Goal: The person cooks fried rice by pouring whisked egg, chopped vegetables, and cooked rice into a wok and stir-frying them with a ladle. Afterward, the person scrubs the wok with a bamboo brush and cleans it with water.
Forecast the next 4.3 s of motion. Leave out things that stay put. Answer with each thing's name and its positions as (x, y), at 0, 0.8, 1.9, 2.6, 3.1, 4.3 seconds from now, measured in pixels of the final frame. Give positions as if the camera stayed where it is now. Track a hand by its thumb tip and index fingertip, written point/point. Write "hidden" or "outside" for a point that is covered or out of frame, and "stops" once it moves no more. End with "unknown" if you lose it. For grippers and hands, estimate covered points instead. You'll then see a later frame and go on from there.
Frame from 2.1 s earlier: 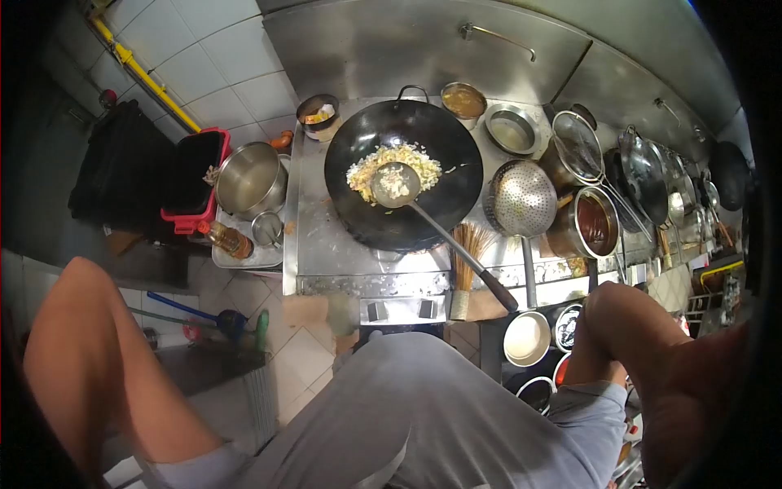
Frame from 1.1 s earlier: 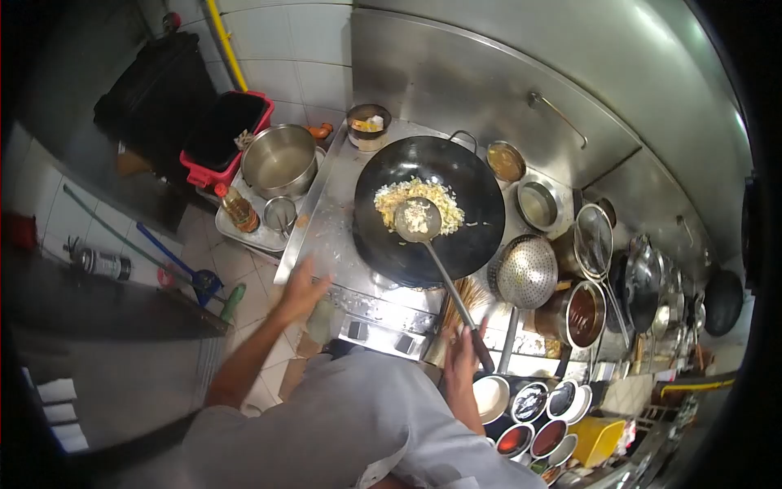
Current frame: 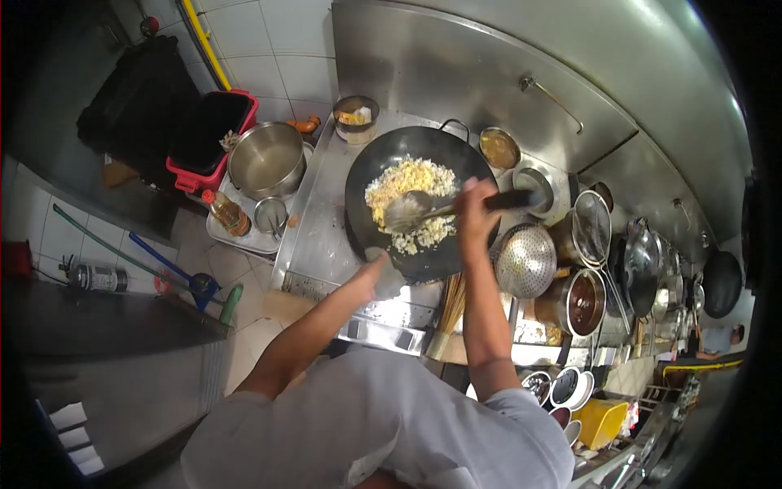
black wok: (420, 202) (402, 239) (416, 201) (420, 202) (423, 202) (421, 228)
long-handled metal ladle: (447, 209) (450, 232) (447, 199) (448, 213) (464, 202) (461, 244)
folded gray-green cloth: (385, 273) (388, 313) (389, 273) (389, 275) (393, 276) (382, 303)
left hand: (384, 250)/(394, 263) (395, 294)/(401, 299) (395, 266)/(397, 264) (397, 267)/(398, 267) (398, 270)/(401, 272) (389, 295)/(392, 295)
right hand: (468, 181)/(471, 201) (491, 176)/(489, 194) (474, 164)/(477, 186) (483, 181)/(486, 204) (521, 163)/(521, 180) (501, 219)/(503, 239)

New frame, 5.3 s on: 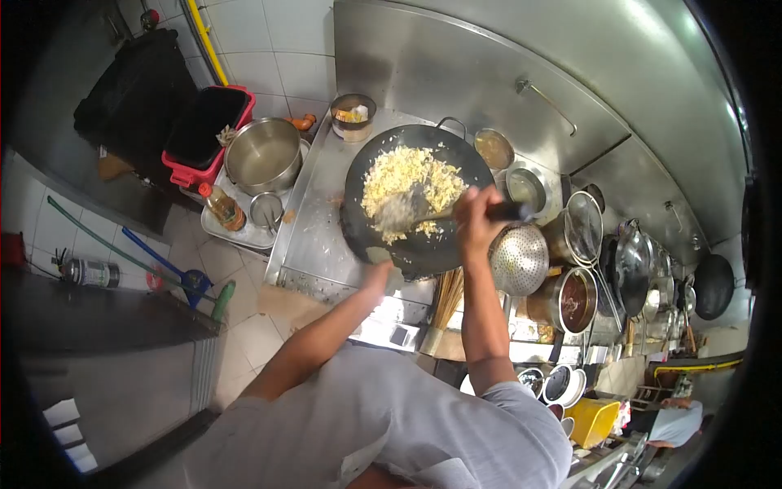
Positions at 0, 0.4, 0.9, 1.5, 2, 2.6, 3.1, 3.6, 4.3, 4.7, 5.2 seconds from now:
black wok: (418, 198) (420, 200) (407, 235) (418, 228) (416, 201) (416, 201) (417, 201) (403, 236) (412, 238) (413, 199) (415, 196)
long-handled metal ladle: (437, 216) (472, 190) (458, 248) (473, 232) (432, 187) (455, 193) (464, 184) (450, 238) (475, 240) (433, 183) (468, 208)
folded gray-green cloth: (387, 269) (388, 270) (394, 309) (382, 315) (385, 268) (384, 268) (386, 270) (390, 307) (380, 325) (384, 268) (384, 267)
left hand: (393, 263)/(396, 264) (392, 261)/(395, 264) (394, 292)/(401, 295) (388, 309)/(390, 305) (391, 266)/(393, 266) (390, 264)/(391, 267) (390, 267)/(391, 269) (392, 284)/(396, 287) (389, 315)/(391, 308) (389, 264)/(391, 264) (389, 258)/(392, 262)
right hand: (475, 187)/(476, 209) (521, 169)/(521, 183) (515, 171)/(515, 193) (542, 217)/(535, 233) (459, 155)/(462, 167) (485, 165)/(488, 183) (505, 156)/(506, 172) (497, 162)/(501, 183) (541, 221)/(538, 244) (456, 149)/(459, 166) (500, 176)/(505, 192)

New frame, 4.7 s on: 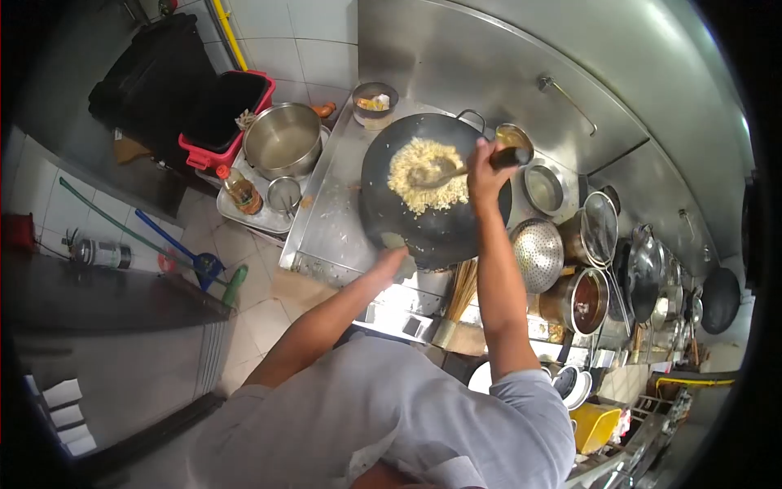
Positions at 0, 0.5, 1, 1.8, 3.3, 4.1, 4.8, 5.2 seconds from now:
black wok: (434, 189) (436, 186) (439, 188) (435, 210) (438, 191) (437, 193) (439, 193) (435, 220)
long-handled metal ladle: (457, 172) (491, 200) (503, 178) (481, 210) (465, 211) (458, 239) (471, 232) (462, 286)
folded gray-green cloth: (402, 257) (401, 256) (400, 258) (402, 287) (400, 256) (401, 258) (401, 258) (408, 287)
left hand: (407, 253)/(409, 254) (407, 247)/(410, 251) (408, 250)/(409, 252) (408, 281)/(411, 282) (406, 251)/(408, 253) (406, 251)/(407, 250) (406, 249)/(407, 250) (404, 273)/(406, 274)
right hand: (481, 140)/(484, 157) (524, 169)/(528, 186) (553, 147)/(553, 154) (530, 168)/(522, 177) (473, 224)/(475, 221) (458, 315)/(473, 279) (473, 277)/(469, 263) (490, 365)/(494, 323)

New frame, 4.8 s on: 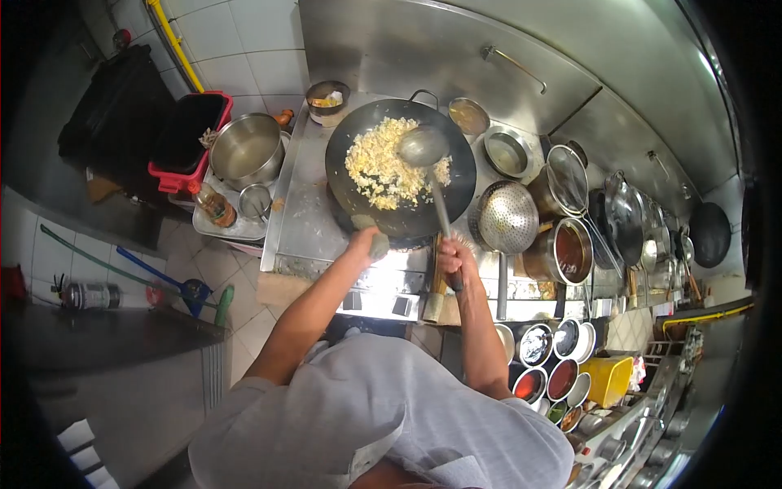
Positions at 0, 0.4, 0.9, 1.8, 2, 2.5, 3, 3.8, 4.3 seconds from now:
black wok: (401, 170) (399, 193) (400, 196) (402, 171) (403, 170) (403, 187) (408, 197) (398, 171) (397, 172)
long-handled metal ladle: (437, 199) (436, 247) (432, 253) (420, 204) (445, 188) (439, 237) (438, 248) (421, 195) (435, 209)
folded gray-green cloth: (375, 238) (386, 263) (379, 264) (373, 239) (374, 239) (389, 264) (383, 268) (376, 243) (377, 241)
left hand: (378, 229)/(380, 230) (379, 250)/(382, 251) (380, 243)/(381, 247) (378, 229)/(379, 230) (377, 230)/(378, 232) (388, 250)/(390, 249) (387, 250)/(388, 255) (380, 230)/(380, 232) (379, 228)/(381, 231)
right hand: (448, 241)/(441, 230) (482, 321)/(476, 278) (480, 332)/(472, 289) (443, 255)/(439, 234) (448, 242)/(451, 218) (478, 305)/(474, 265) (489, 322)/(479, 281) (426, 250)/(436, 222) (438, 254)/(443, 234)

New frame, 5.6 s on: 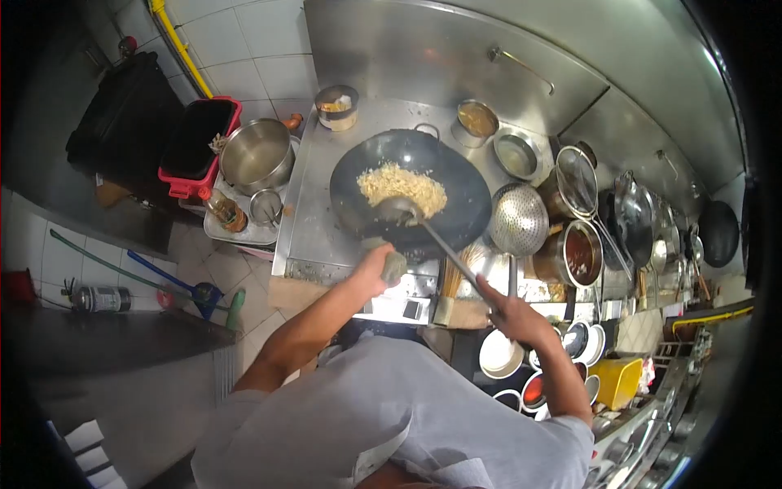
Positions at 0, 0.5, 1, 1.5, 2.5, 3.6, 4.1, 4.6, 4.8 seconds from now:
black wok: (411, 196) (413, 175) (411, 176) (411, 178) (415, 205) (411, 177) (412, 192) (414, 200) (410, 201)
long-handled metal ladle: (447, 249) (454, 182) (448, 199) (442, 233) (445, 255) (463, 198) (449, 244) (446, 249) (461, 204)
folded gray-green cloth: (392, 264) (387, 246) (388, 247) (388, 246) (390, 272) (389, 247) (394, 266) (391, 269) (391, 290)
left hand: (395, 250)/(396, 253) (389, 233)/(393, 236) (392, 236)/(396, 240) (391, 236)/(393, 238) (390, 252)/(394, 258) (392, 235)/(394, 237) (391, 251)/(396, 256) (396, 257)/(397, 261) (396, 280)/(398, 275)
right hand: (495, 315)/(482, 276) (470, 253)/(468, 226) (453, 251)/(462, 224) (460, 284)/(459, 260) (490, 327)/(482, 283) (462, 256)/(470, 230) (489, 309)/(483, 269) (497, 324)/(486, 281) (498, 286)/(491, 242)

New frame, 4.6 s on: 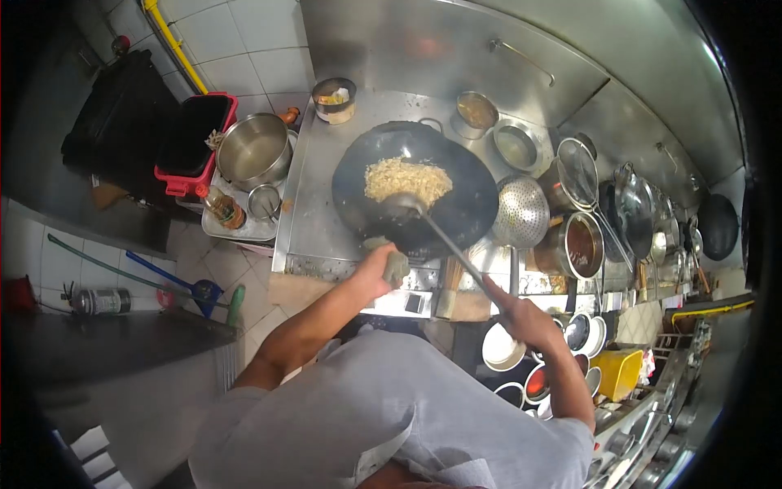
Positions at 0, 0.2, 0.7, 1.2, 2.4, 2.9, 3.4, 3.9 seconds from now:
black wok: (415, 193) (411, 194) (411, 170) (413, 169) (411, 199) (411, 170) (413, 168) (409, 177)
long-handled metal ladle: (450, 243) (464, 197) (435, 192) (455, 186) (470, 197) (436, 194) (419, 204) (426, 236)
folded gray-green cloth: (393, 264) (393, 285) (388, 238) (388, 239) (396, 291) (387, 239) stops
left hand: (398, 252)/(399, 255) (398, 275)/(400, 269) (393, 227)/(395, 229) (394, 231)/(395, 232) (400, 278)/(404, 277) (392, 226)/(395, 229) (392, 227)/(395, 230) (391, 237)/(393, 239)
right hand: (501, 318)/(490, 275) (502, 280)/(494, 235) (447, 239)/(445, 219) (460, 245)/(460, 223) (503, 279)/(492, 239) (444, 242)/(446, 218) (446, 255)/(439, 232) (452, 300)/(450, 272)

